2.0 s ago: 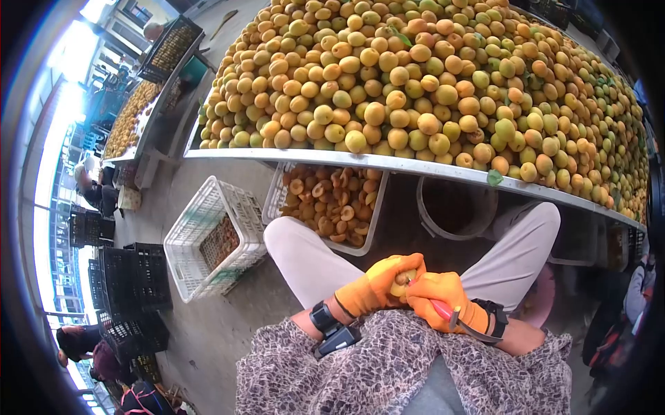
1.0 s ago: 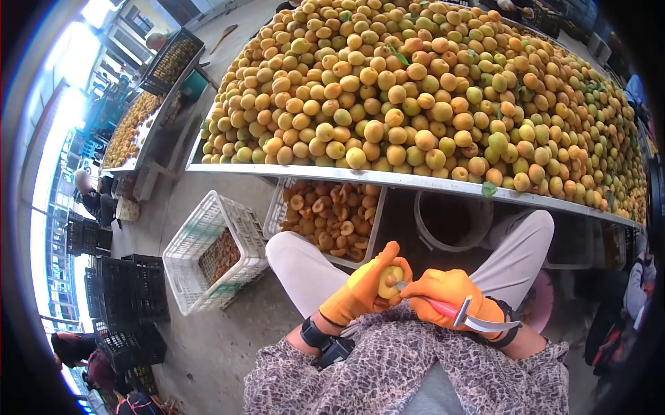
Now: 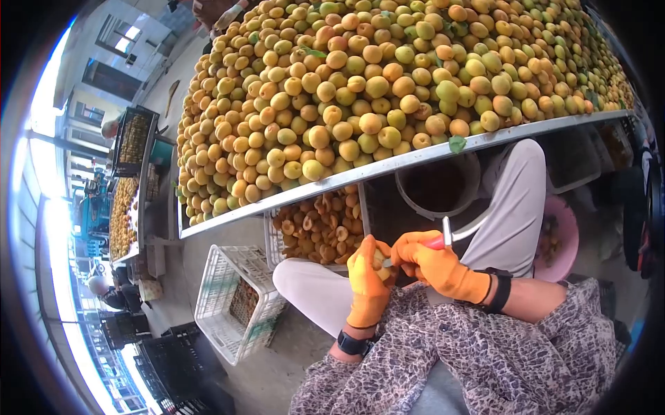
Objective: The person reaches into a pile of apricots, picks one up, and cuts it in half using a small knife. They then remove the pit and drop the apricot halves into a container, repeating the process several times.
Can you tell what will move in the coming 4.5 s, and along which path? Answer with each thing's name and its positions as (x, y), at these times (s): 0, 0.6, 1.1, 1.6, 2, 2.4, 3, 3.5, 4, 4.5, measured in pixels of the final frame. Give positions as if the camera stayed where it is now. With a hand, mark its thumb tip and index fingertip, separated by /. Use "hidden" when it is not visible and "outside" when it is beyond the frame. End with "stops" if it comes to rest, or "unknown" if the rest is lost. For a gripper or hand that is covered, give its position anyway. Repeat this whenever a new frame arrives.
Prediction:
red-handled curved knife: (445, 240) (445, 239) (445, 230) (451, 253) (445, 235) (439, 249) (389, 247) (388, 251) (378, 250) (378, 264)
yellow apricot half: (381, 266) (386, 266) (378, 267) (372, 271) (377, 272) (364, 265) (371, 256) (376, 254) hidden hidden
left hand: (369, 238)/(387, 255) (368, 243)/(386, 251) (358, 255)/(386, 255) (351, 247)/(387, 262) (355, 255)/(385, 260) (332, 260)/(368, 244) (348, 255)/(375, 239) (356, 242)/(380, 243) (369, 241)/(384, 245) (373, 245)/(382, 256)
right hand: (403, 249)/(399, 261) (405, 250)/(401, 260) (406, 239)/(395, 251) (401, 263)/(389, 276) (402, 248)/(395, 263) (394, 260)/(380, 251) (373, 269)/(377, 259) (379, 263)/(385, 254) (374, 268)/(381, 260) (378, 272)/(374, 264)

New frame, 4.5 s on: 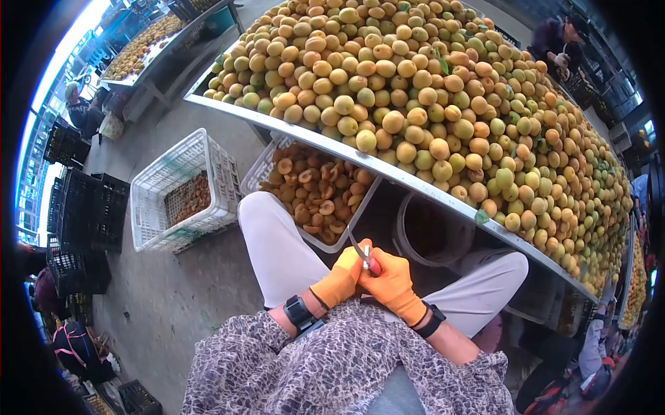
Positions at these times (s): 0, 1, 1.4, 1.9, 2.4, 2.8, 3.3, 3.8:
red-handled curved knife: (367, 260) (498, 235) (466, 238) (467, 224) (443, 244) (430, 257) (433, 253) (526, 246)
orange-yellow apricot: (393, 121) (393, 121) (393, 121) (394, 124) (402, 221) (402, 234) (411, 238) (489, 196)
left hand: (369, 241)/(369, 256) (307, 131)/(300, 121) (387, 120)/(388, 104) (389, 120)/(401, 108) (389, 213)/(420, 198) (400, 234)/(416, 213) (417, 233)/(419, 217) (504, 201)/(499, 188)
right hand: (361, 267)/(364, 257) (481, 238)/(487, 237) (452, 249)/(454, 247) (468, 232)/(448, 237) (456, 260)/(421, 272) (429, 270)/(414, 276) (429, 253)/(421, 262) (536, 248)/(519, 285)

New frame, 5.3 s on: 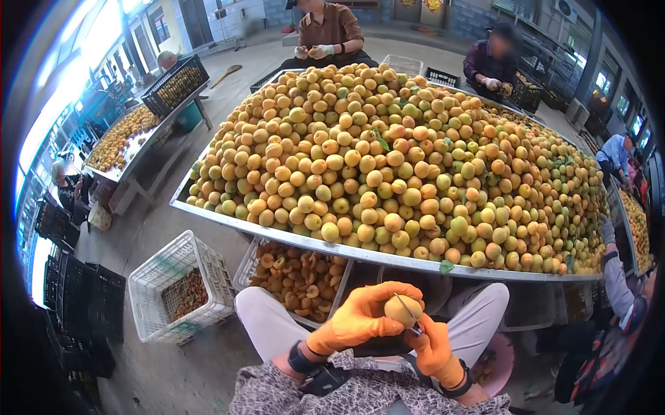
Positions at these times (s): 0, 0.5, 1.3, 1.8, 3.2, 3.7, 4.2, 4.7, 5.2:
red-handled curved knife: (417, 328) (426, 337) (418, 335) (425, 342) (389, 330) (390, 307) (347, 269) (349, 317) (371, 327)
orange-yellow apricot: (402, 311) (412, 326) (400, 326) (406, 334) (387, 320) (378, 310) (318, 315) (327, 324) (354, 332)
left hand: (396, 319)/(413, 291) (409, 347)/(430, 306) (396, 352)/(416, 310) (408, 357)/(422, 315) (386, 324)/(383, 294) (366, 297)/(375, 287) (301, 294)/(328, 304) (311, 298)/(341, 305) (342, 302)/(362, 324)
right hand: (412, 332)/(408, 329) (420, 344)/(408, 329) (410, 344)/(412, 342) (415, 346)/(399, 330) (386, 338)/(385, 299) (372, 323)/(373, 301) (335, 283)/(340, 259) (337, 345)/(341, 307) (359, 345)/(364, 317)

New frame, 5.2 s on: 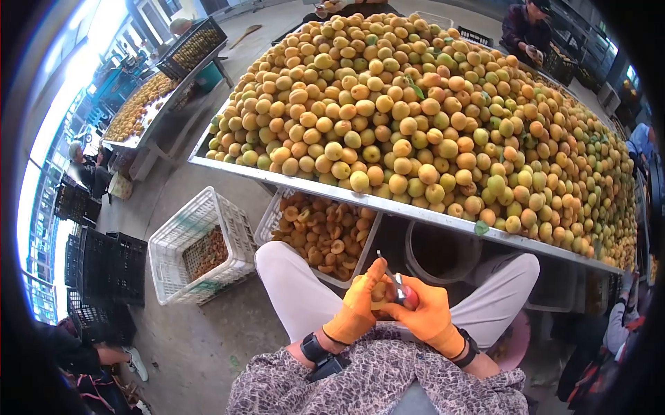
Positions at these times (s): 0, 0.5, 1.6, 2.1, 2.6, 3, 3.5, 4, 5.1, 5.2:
red-handled curved knife: (401, 289) (403, 295) (429, 288) (472, 250) (488, 254) (486, 255) (451, 234) (421, 258) (432, 283) (428, 282)
orange-yellow apricot: (381, 294) (389, 305) (380, 298) hidden hidden hidden hidden hidden hidden hidden
yellow apricot: hidden hidden hidden hidden hidden hidden (397, 180) (400, 223) (413, 270) (410, 271)
left hand: (370, 259)/(391, 285) (379, 268)/(402, 302) (380, 265)/(389, 286) (336, 180)/(335, 169) (337, 125)/(337, 114) (355, 116)/(351, 103) (383, 171)/(402, 158) (375, 222)/(410, 201) (417, 285)/(430, 251) (412, 286)/(425, 256)
right hand: (386, 309)/(394, 277) (398, 312)/(398, 287) (428, 295)/(429, 278) (465, 263)/(463, 250) (475, 264)/(474, 251) (474, 265)/(473, 253) (460, 249)/(441, 259) (433, 276)/(415, 287) (448, 292)/(432, 313) (442, 294)/(429, 315)

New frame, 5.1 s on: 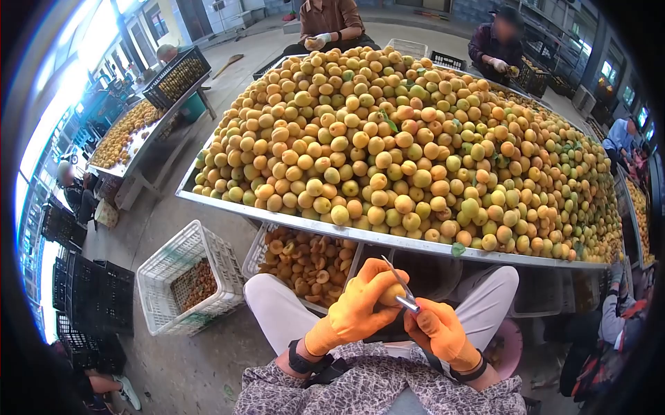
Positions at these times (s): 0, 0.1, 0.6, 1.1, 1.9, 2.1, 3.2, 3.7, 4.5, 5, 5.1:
red-handled curved knife: (409, 303) (406, 303) (394, 301) (451, 293) (421, 299) (418, 305) (421, 321) (424, 322) (436, 335) (427, 324) (423, 322)
yellow apricot: (392, 294) (390, 295) (381, 298) (378, 271) (407, 272) (409, 279) (403, 307) (406, 309) (417, 328) (402, 316) (397, 312)
left hand: (397, 306)/(405, 276) (393, 308)/(402, 281) (383, 310)/(386, 285) (390, 282)/(387, 261) (389, 274)/(420, 253) (397, 287)/(425, 265) (404, 336)/(426, 298) (411, 337)/(427, 300) (426, 352)/(437, 313) (404, 337)/(415, 310) (400, 334)/(409, 307)
right hand: (423, 309)/(413, 329) (419, 312)/(411, 331) (400, 307)/(392, 321) (466, 297)/(449, 325) (434, 306)/(413, 326) (431, 313)/(409, 328) (430, 325)/(422, 331) (431, 326)/(408, 328) (439, 337)/(430, 330) (430, 333)/(435, 330) (428, 329)/(434, 329)

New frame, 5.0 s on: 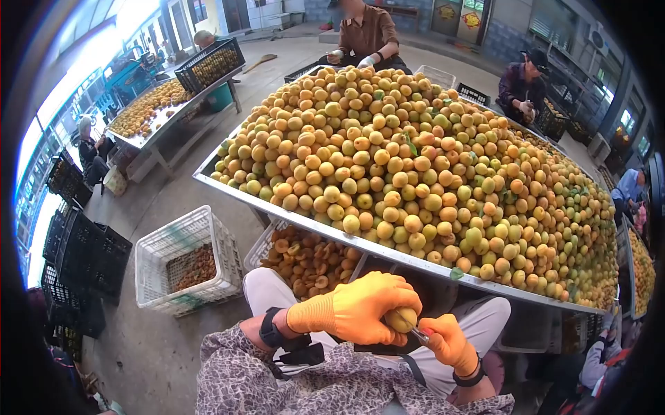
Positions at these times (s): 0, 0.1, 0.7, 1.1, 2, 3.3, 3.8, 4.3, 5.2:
red-handled curved knife: (421, 333) (417, 330) (408, 298) (396, 305) (415, 279) (361, 307) (418, 286) (490, 294) (425, 295)
yellow apricot: (401, 319) (397, 314) (394, 304) (387, 309) (328, 291) (361, 318) (346, 291) hidden hidden
yellow apricot: (393, 198) (393, 198) (393, 198) (393, 198) (393, 198) (393, 198) (393, 198) (393, 198) (392, 287)
left hand: (400, 339)/(414, 315) (396, 336)/(408, 312) (387, 287)/(408, 276) (388, 293)/(407, 292) (312, 266)/(341, 283) (358, 288)/(372, 307) (341, 266)/(352, 282) (398, 200)/(394, 189) (408, 297)/(411, 269)
right hand: (423, 340)/(427, 341) (423, 336)/(426, 340) (392, 325)/(402, 287) (379, 321)/(390, 294) (399, 292)/(388, 274) (369, 316)/(371, 298) (420, 293)/(425, 276) (474, 296)/(473, 291) (440, 308)/(417, 319)

